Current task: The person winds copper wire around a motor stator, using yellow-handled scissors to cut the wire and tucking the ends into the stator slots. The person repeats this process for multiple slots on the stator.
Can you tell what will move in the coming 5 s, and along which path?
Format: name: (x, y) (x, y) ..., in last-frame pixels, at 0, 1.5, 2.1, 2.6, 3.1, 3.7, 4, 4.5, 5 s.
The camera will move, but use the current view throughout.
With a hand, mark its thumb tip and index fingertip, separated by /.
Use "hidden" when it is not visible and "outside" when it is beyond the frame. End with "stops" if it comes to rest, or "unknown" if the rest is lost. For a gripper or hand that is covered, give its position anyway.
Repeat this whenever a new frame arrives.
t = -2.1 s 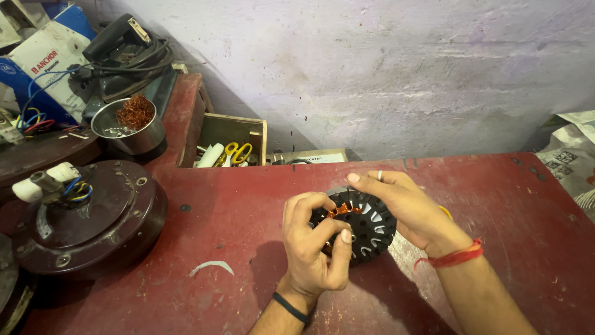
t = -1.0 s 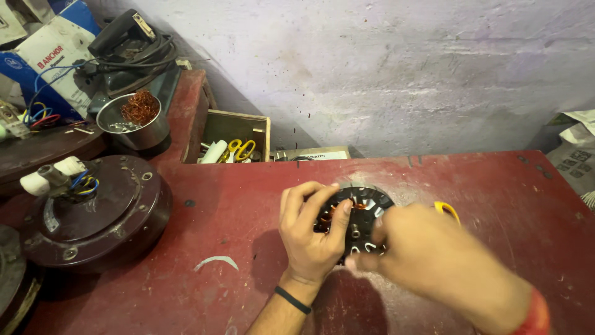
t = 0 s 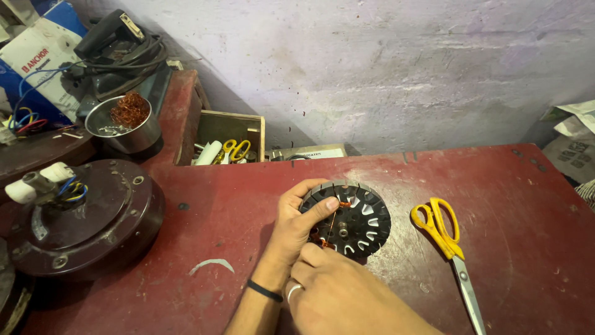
black slotted motor stator: (344, 221) (347, 219) (342, 216) (364, 209) (368, 244) (377, 265) (366, 266) (363, 270) (370, 267)
copper winding wire: (333, 220) (336, 200) (336, 200) (347, 212) (358, 224) (364, 251) (351, 252) (350, 256) (348, 247)
left hand: (335, 201)/(335, 187) (343, 201)/(338, 189) (331, 197)/(332, 192) (353, 185)/(345, 185) (351, 208)/(347, 207) (348, 258)/(351, 231) (342, 271)/(359, 249) (342, 269)/(365, 249) (347, 265)/(374, 248)
right hand: (317, 302)/(313, 293) (354, 201)/(348, 189) (346, 204)/(340, 196) (365, 190)/(368, 187) (370, 221)/(376, 218) (388, 279)/(368, 264) (375, 287)/(373, 275) (415, 261)/(414, 254) (389, 202)/(386, 198)

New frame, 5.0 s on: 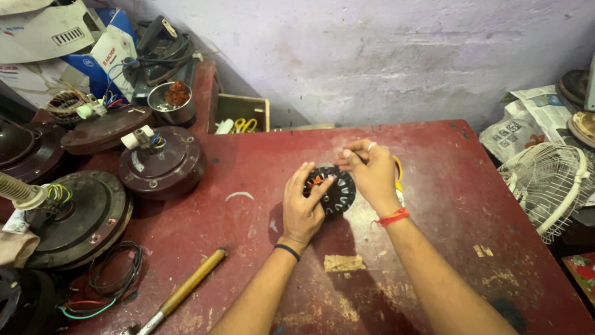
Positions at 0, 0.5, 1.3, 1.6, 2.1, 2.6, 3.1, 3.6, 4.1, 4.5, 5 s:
left hand: (316, 191)/(332, 177) (319, 191)/(336, 176) (323, 200)/(332, 179) (321, 200)/(329, 179) (315, 191)/(313, 167) (318, 174)/(322, 157) (313, 175)/(326, 165) (313, 175)/(325, 165) (309, 177)/(321, 165) (313, 177)/(322, 174) (309, 174)/(324, 152)
right hand: (346, 152)/(344, 149) (338, 149)/(337, 146) (326, 154)/(330, 154) (328, 156)/(333, 157) (324, 175)/(326, 167) (327, 186)/(327, 174) (329, 181)/(330, 173) (327, 182)/(328, 174) (322, 186)/(322, 178) (324, 186)/(325, 180) (327, 182)/(327, 176)

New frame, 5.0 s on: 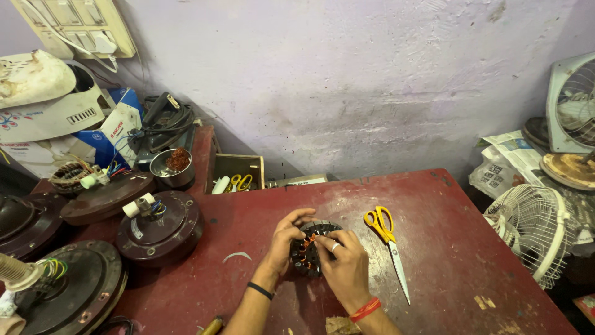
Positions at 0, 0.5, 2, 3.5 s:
black slotted motor stator: (313, 248) (316, 247) (333, 289) (328, 306)
left hand: (302, 235)/(314, 212) (314, 235)/(317, 226) (324, 298)/(327, 280) (319, 315)/(324, 305)
right hand: (319, 244)/(319, 237) (315, 256)/(316, 251) (379, 269)/(377, 272) (351, 276)/(349, 275)

